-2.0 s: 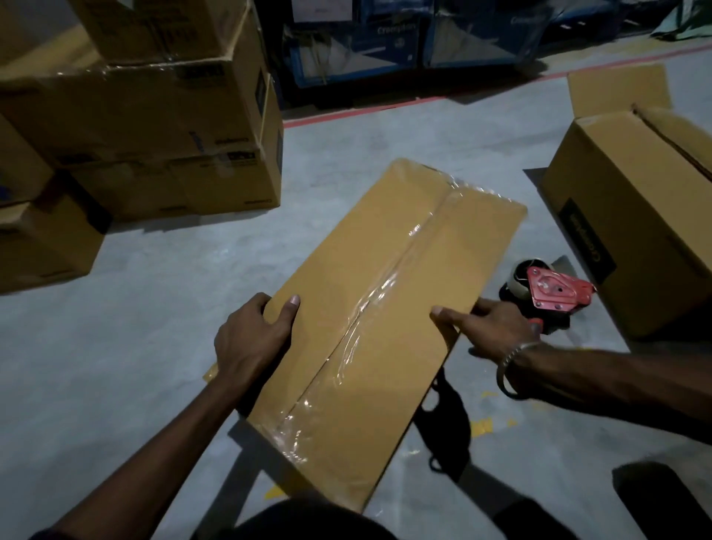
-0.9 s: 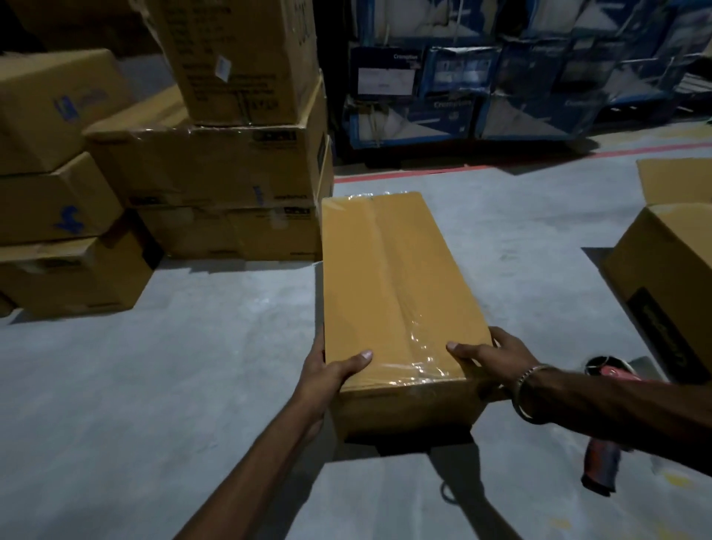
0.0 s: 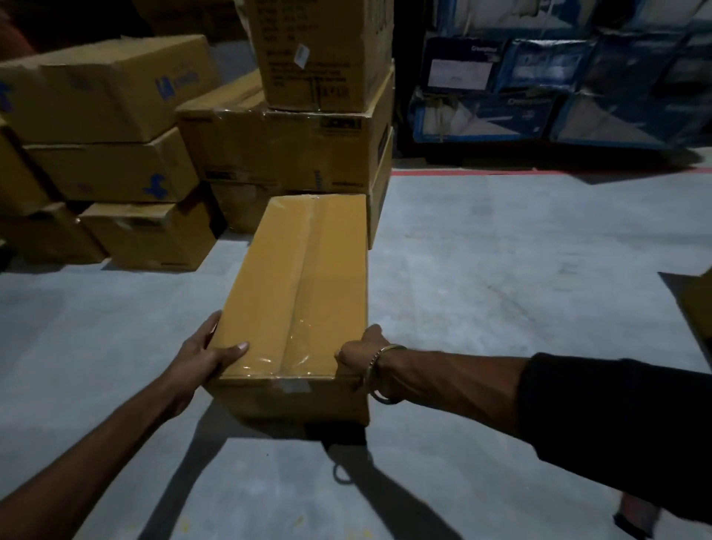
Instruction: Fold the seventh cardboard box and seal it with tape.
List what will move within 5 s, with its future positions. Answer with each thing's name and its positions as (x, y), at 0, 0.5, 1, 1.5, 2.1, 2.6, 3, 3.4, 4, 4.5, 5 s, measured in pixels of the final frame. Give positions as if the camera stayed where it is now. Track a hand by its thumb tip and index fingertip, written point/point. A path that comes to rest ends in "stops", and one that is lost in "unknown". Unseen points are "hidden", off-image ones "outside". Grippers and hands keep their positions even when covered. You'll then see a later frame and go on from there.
taped cardboard box: (300, 306) (310, 279) stops
cardboard box with blue print on flap edge: (700, 306) (700, 306) outside outside outside outside outside outside outside outside hidden
left hand: (257, 344)/(232, 311) (363, 316)/(374, 289) (634, 381)/(647, 360) (626, 424)/(636, 407) (655, 333)/(621, 327) (530, 281)/(511, 305) (470, 320)/(447, 268) (541, 353)/(481, 294) (545, 340)/(493, 287) (392, 308)/(367, 295) (365, 325)/(345, 285)
right hand: (350, 350)/(364, 359) (418, 346)/(416, 324) outside outside outside (507, 332)/(502, 329) (504, 355)/(516, 301) (588, 335)/(596, 297) (694, 368)/outside (694, 507)/(622, 408) (651, 382)/outside

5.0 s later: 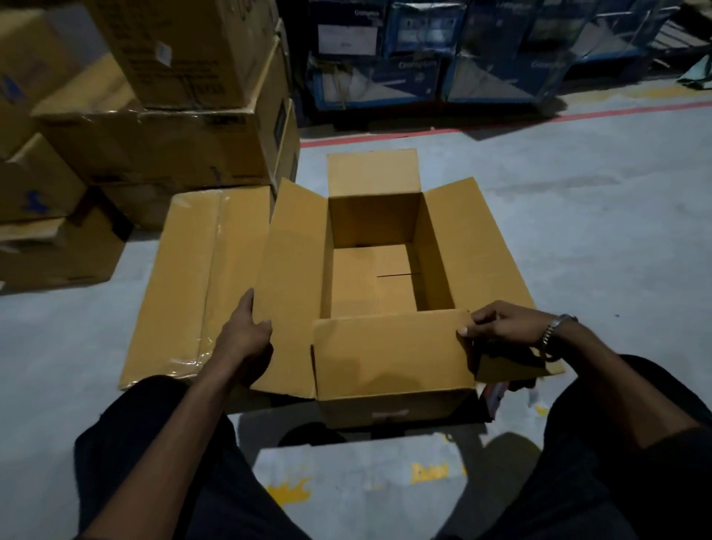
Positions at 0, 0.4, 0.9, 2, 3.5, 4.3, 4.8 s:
cardboard box with blue print on flap edge: (384, 289) (385, 288) (384, 295) (387, 305) (388, 297) stops
red tape dispenser: (495, 395) (495, 395) (495, 395) (495, 395) (495, 395) (481, 310) (470, 246)
left hand: (266, 320)/(246, 288) (342, 337)/(300, 301) (336, 352)/(294, 303) (335, 335)/(296, 301) (410, 344)/(409, 307) (413, 349)/(407, 311) (408, 292)/(421, 321)
right hand: (456, 331)/(485, 341) (445, 341)/(463, 346) (412, 266)/(422, 255) (427, 248)/(412, 217) (467, 306)/(458, 301) unknown

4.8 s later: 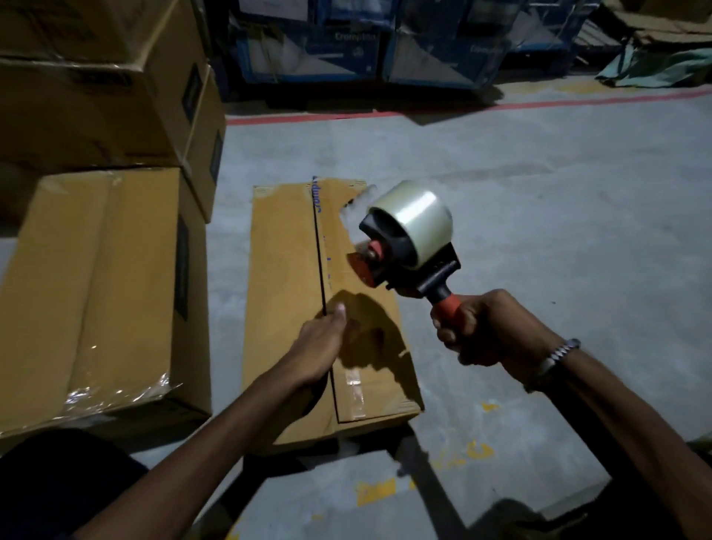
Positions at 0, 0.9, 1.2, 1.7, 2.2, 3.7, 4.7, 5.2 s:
cardboard box with blue print on flap edge: (323, 306) (316, 297) (316, 297) (316, 297) (316, 297) (310, 287) stops
red tape dispenser: (406, 245) (393, 273) (365, 325) (394, 393) (372, 415) (367, 407) (401, 409) (442, 396)
left hand: (340, 298)/(358, 328) (321, 336)/(333, 323) (292, 374)/(307, 366) (230, 441)/(233, 442) (231, 441)/(231, 441) (278, 450)/(281, 414) (311, 440)/(339, 371) (338, 421)/(343, 371)
right hand: (461, 335)/(441, 326) (453, 367)/(448, 355) (432, 388)/(428, 391) (458, 409)/(456, 414) (448, 416)/(414, 418) (414, 413)/(417, 415) (412, 437)/(392, 390) (475, 408)/(480, 401)

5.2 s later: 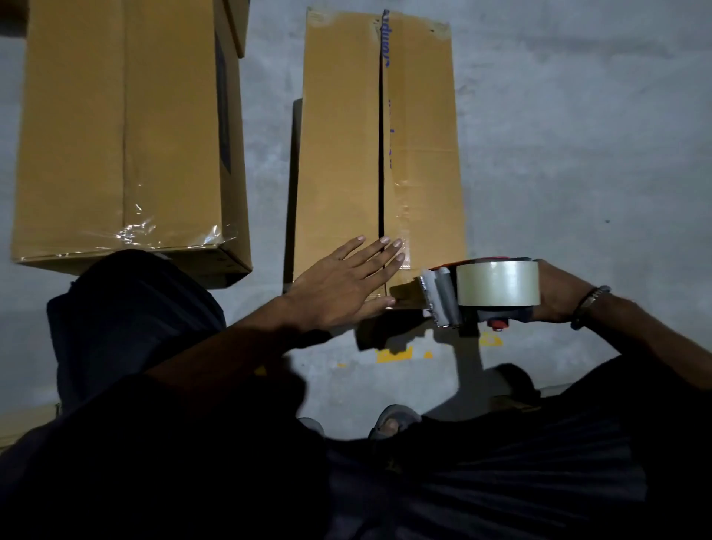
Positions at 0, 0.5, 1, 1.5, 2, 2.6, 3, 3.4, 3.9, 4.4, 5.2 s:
cardboard box with blue print on flap edge: (380, 156) (382, 156) (381, 157) (380, 154) (382, 156) (381, 158) (381, 157) (382, 158) (377, 159) (379, 165) (376, 173)
red tape dispenser: (487, 292) (524, 301) (518, 292) (501, 292) (501, 300) (497, 285) (494, 284) (492, 278) (481, 281) (512, 195) (546, 139)
left hand: (389, 296)/(398, 252) (394, 298)/(399, 249) (395, 297)/(398, 248) (397, 297)/(398, 247) (397, 297)/(399, 249) (399, 298)/(398, 248) (401, 305)/(400, 250) (399, 301)/(398, 250) (399, 301)/(398, 251) (409, 309)/(435, 270) (341, 208)/(296, 176)
right hand: (513, 307)/(519, 302) (543, 325)/(537, 309) (539, 311)/(546, 312) (533, 314)/(547, 305) (539, 309)/(545, 300) (530, 308)/(540, 304) (520, 293)/(525, 278) (515, 315)/(530, 318) (518, 304)/(533, 291) (516, 257)/(516, 269) (483, 192)/(477, 187)

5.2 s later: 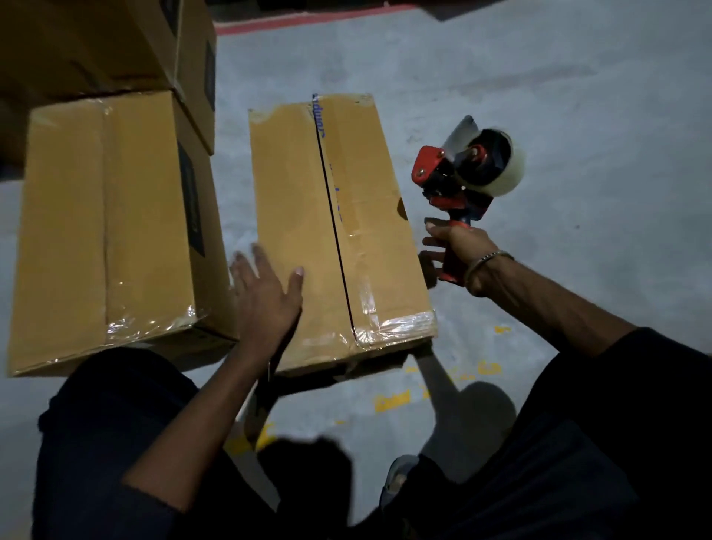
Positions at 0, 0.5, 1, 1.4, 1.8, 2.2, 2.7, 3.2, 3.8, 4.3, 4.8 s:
cardboard box with blue print on flap edge: (336, 228) (348, 254) (382, 283) (392, 284) (392, 284) (392, 284) (392, 284) (392, 284) (392, 284) (394, 278) (390, 276)
red tape dispenser: (467, 173) (449, 147) (433, 155) (381, 154) (391, 168) (360, 174) (320, 205) (306, 199) (305, 204) (301, 189) (326, 207)
left hand: (298, 268)/(255, 248) (353, 302)/(320, 311) (373, 314)/(367, 348) (302, 176)/(351, 215) (330, 206)/(347, 214) (305, 213)/(311, 210) (243, 187)/(240, 192) (238, 178)/(237, 181) (244, 185)/(243, 192) stops
right hand: (426, 228)/(421, 224) (423, 211)/(419, 204) (426, 223)/(427, 225) (382, 239)/(379, 237) (399, 245)/(390, 243) (373, 245)/(370, 243) (331, 254)/(338, 243) (324, 244)/(336, 234) (327, 248)/(340, 235) (331, 235)/(335, 230) (362, 251)/(367, 246)

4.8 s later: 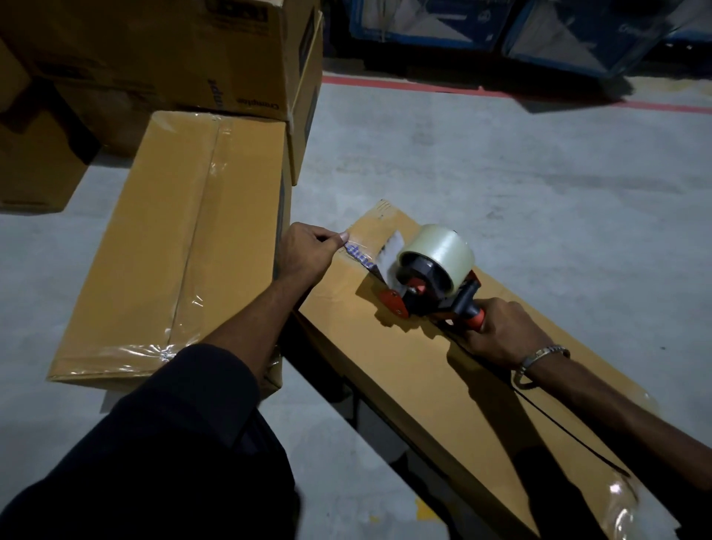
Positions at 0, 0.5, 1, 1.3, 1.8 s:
cardboard box with blue print on flap edge: (467, 362) (459, 369) (450, 356) stops
red tape dispenser: (428, 276) (454, 305) (550, 380) (558, 395) (620, 441)
left hand: (345, 233)/(339, 237) (342, 233)/(338, 254) (344, 233)/(335, 255) (342, 234)/(333, 250) (346, 236)/(336, 244)
right hand: (459, 333)/(467, 330) (490, 374)/(492, 365) (602, 456)/(608, 446) (619, 478)/(623, 469) outside/(698, 533)

